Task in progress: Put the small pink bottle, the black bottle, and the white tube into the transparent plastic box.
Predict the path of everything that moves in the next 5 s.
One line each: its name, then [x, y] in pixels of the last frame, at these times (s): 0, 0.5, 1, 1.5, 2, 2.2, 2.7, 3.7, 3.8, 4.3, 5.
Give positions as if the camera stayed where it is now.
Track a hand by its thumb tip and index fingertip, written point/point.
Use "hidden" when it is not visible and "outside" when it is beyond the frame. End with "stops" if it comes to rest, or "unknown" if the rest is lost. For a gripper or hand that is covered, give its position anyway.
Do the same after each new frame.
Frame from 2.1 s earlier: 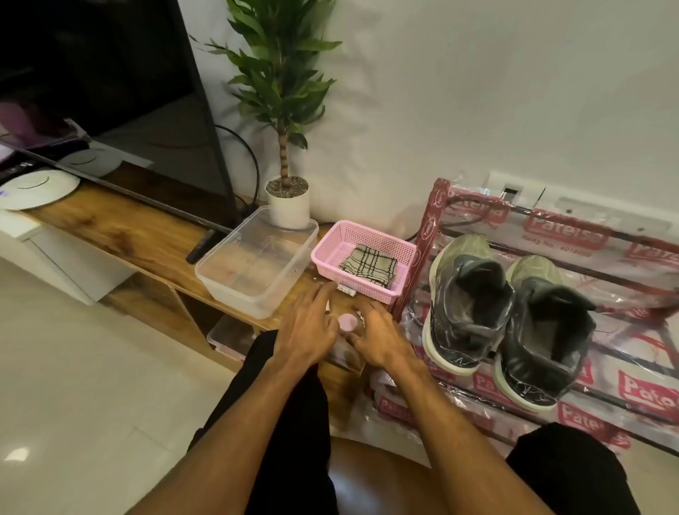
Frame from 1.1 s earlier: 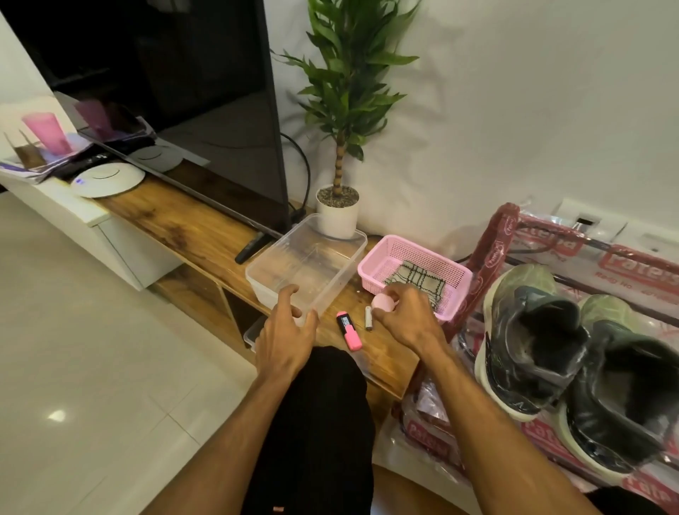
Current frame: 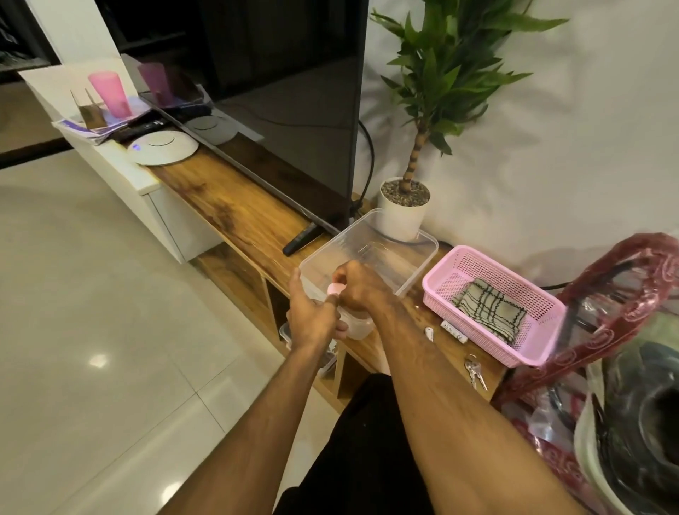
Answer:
pink and black highlighter: [405, 354] [405, 354] [405, 354] [403, 353] [406, 278] [376, 262] [355, 307] [358, 318] stops
small white tube: [430, 333] [430, 333] [430, 333] [430, 333] [430, 333] [430, 333] [430, 333] [430, 333] [430, 333] [429, 325] [361, 264]
right hand: [335, 294]/[334, 282] [335, 288]/[331, 271] [422, 291]/[413, 285] [399, 353]/[404, 336] [396, 279]/[408, 257] [367, 259]/[380, 240] [356, 297]/[355, 282] [433, 318]/[433, 315] [426, 327]/[430, 322] [426, 332]/[430, 325] [368, 268]/[365, 254]

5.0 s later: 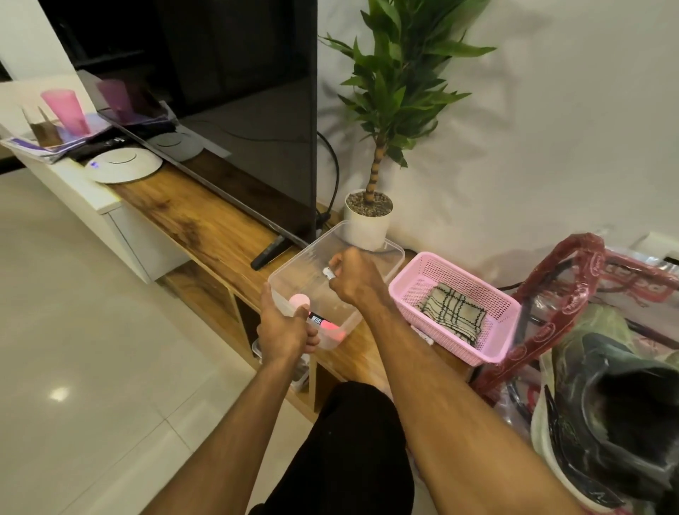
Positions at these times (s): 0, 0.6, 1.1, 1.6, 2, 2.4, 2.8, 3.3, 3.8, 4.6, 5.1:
small white tube: [329, 274] [319, 287] [331, 291] stops
small white tube: [422, 336] [422, 336] [422, 336] [422, 336] [422, 336] [422, 336] [422, 336] [422, 336] [422, 336] [413, 337] [407, 338]
bunch of keys: [441, 369] [441, 369] [441, 369] [432, 367] [417, 364] [388, 295] [340, 293] [351, 310] stops
left hand: [305, 305]/[265, 282] [306, 303]/[267, 281] [305, 308]/[267, 283] [314, 312]/[282, 292] [312, 312]/[273, 287] [312, 314]/[279, 287] [312, 314]/[281, 292] [311, 315]/[279, 289] [311, 315]/[279, 291] [314, 315]/[294, 298] [316, 315]/[298, 303]
right hand: [335, 278]/[332, 264] [327, 278]/[319, 274] [431, 315]/[419, 309] [438, 367]/[429, 359] [423, 361]/[421, 353] [391, 286]/[396, 274] [349, 284]/[341, 278] [351, 289]/[338, 283] [425, 301]/[411, 293] [418, 347]/[412, 332] [415, 352]/[412, 339]

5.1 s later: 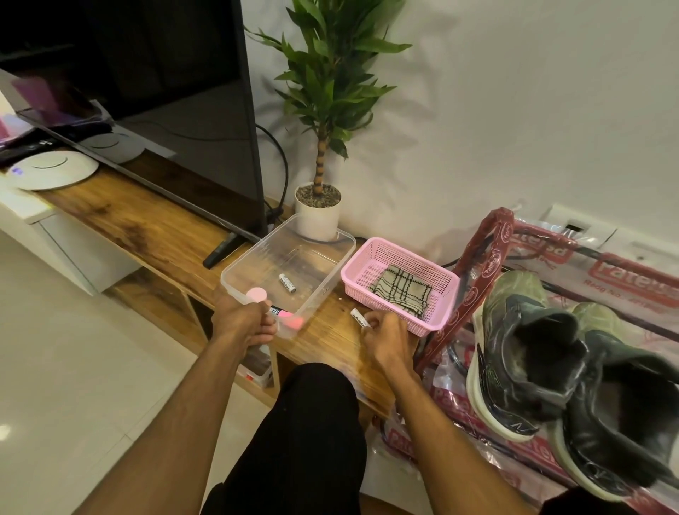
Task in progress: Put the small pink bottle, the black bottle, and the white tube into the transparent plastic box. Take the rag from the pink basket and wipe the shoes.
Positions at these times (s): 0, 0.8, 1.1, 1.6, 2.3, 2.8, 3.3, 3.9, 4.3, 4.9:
small white tube: [360, 319] [294, 264] [292, 275] [299, 279] stops
checked rag: [401, 290] [401, 290] [401, 290] [401, 290] [401, 290] [401, 290] [391, 282] [386, 285] [386, 284] [393, 253]
left hand: [269, 304]/[250, 295] [268, 309]/[231, 284] [269, 306]/[228, 281] [268, 302]/[229, 283] [302, 306]/[287, 295] [405, 324]/[405, 316] [367, 314]/[371, 291] [372, 306]/[371, 282] [373, 302]/[369, 274] [373, 290]/[368, 260]
right hand: [368, 330]/[365, 319] [308, 264]/[303, 256] [300, 265]/[302, 261] [323, 252]/[309, 251] [374, 321]/[363, 314] [425, 317]/[415, 303] [402, 293]/[391, 278] [396, 297]/[394, 285] [394, 292]/[393, 280] [383, 255]/[395, 247]

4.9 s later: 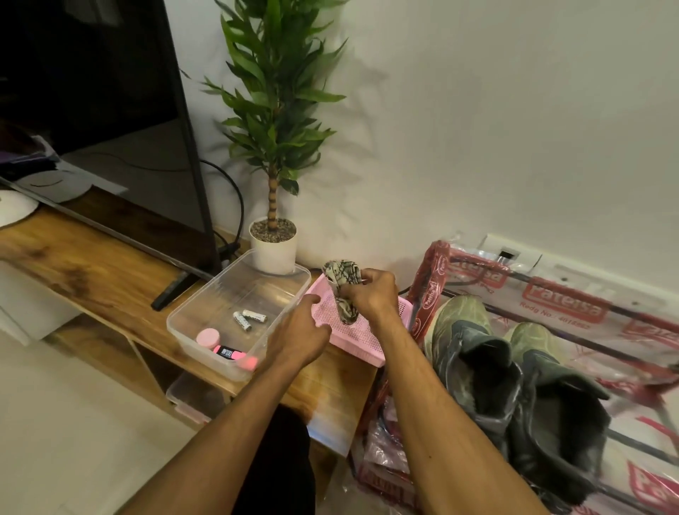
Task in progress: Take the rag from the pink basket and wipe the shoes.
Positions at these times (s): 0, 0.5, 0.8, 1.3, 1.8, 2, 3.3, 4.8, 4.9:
checked rag: [344, 287] [393, 263] [487, 282] [614, 354] outside outside outside [598, 413] [567, 421]
grey and green sneaker: [555, 414] [555, 414] [555, 414] [555, 414] [555, 414] [561, 426] [626, 413] [526, 426] [511, 416]
left hand: [325, 325]/[320, 295] [370, 287]/[384, 240] [472, 307]/[487, 269] [577, 386]/[592, 354] [605, 429]/[584, 400] [616, 444]/[599, 432] [639, 392]/[645, 383] [536, 396]/[576, 403] [520, 389]/[565, 404]
right hand: [334, 290]/[346, 281] [400, 285]/[395, 266] [480, 284]/[470, 272] [642, 352]/[631, 345] outside outside outside [583, 419]/[590, 406] [553, 432]/[564, 413]

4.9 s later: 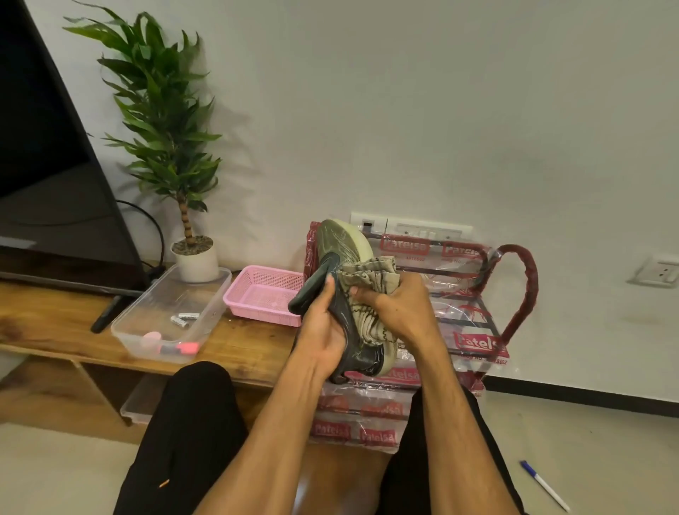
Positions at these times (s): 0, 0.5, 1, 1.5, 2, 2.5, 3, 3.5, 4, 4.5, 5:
checked rag: [371, 292] [360, 315] [354, 330] [354, 328] [367, 320] [371, 311] [362, 312] [365, 318] [363, 317] [349, 329] [339, 334]
grey and green sneaker: [346, 299] [342, 306] [339, 314] [332, 310] [335, 320] [341, 330] [336, 325] [347, 339] [347, 335] [333, 337] [325, 325]
left hand: [339, 278]/[362, 280] [332, 294]/[356, 295] [327, 308]/[350, 307] [320, 308]/[339, 301] [319, 314]/[339, 309] [328, 317]/[348, 315] [328, 319]/[344, 310] [343, 330]/[354, 320] [336, 321]/[358, 316] [320, 322]/[340, 318] [316, 317]/[338, 311]
right hand: [350, 290]/[358, 282] [343, 309]/[352, 306] [339, 325]/[349, 316] [344, 327]/[351, 318] [357, 319]/[362, 319] [363, 312]/[366, 311] [348, 307]/[355, 301] [348, 314]/[358, 315] [348, 317]/[358, 314] [337, 329]/[345, 325] [327, 329]/[337, 324]

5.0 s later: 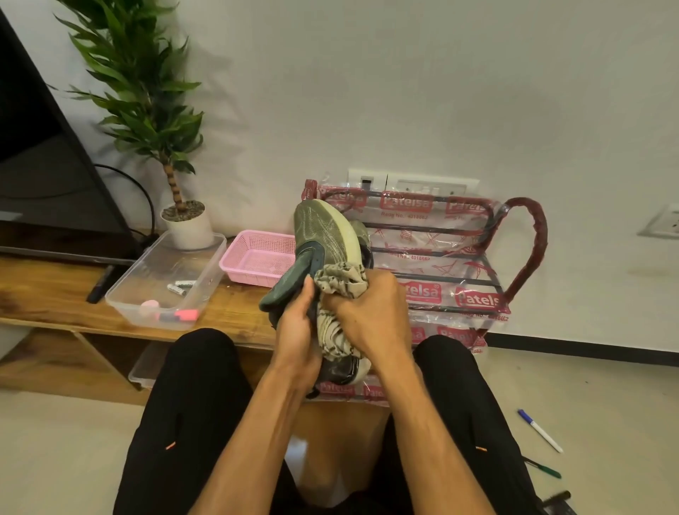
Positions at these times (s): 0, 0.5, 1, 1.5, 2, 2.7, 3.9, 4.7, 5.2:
checked rag: [338, 295] [341, 293] [352, 277] [364, 268] [366, 263] [364, 300] [374, 245] [376, 279] [379, 269]
grey and green sneaker: [324, 287] [324, 284] [333, 285] [338, 297] [343, 301] [334, 302] [345, 297] stops
left hand: [313, 279]/[337, 272] [317, 275]/[340, 270] [320, 273]/[344, 266] [321, 277]/[343, 272] [327, 283]/[351, 281] [313, 281]/[336, 279] [347, 293]/[364, 285] [345, 311]/[353, 298] [315, 284]/[347, 272]
right hand: [326, 290]/[336, 285] [326, 291]/[339, 283] [340, 274]/[347, 269] [352, 270]/[360, 263] [357, 267]/[360, 263] [345, 309]/[355, 294] [365, 249]/[373, 237] [359, 287]/[366, 280] [360, 272]/[369, 259]

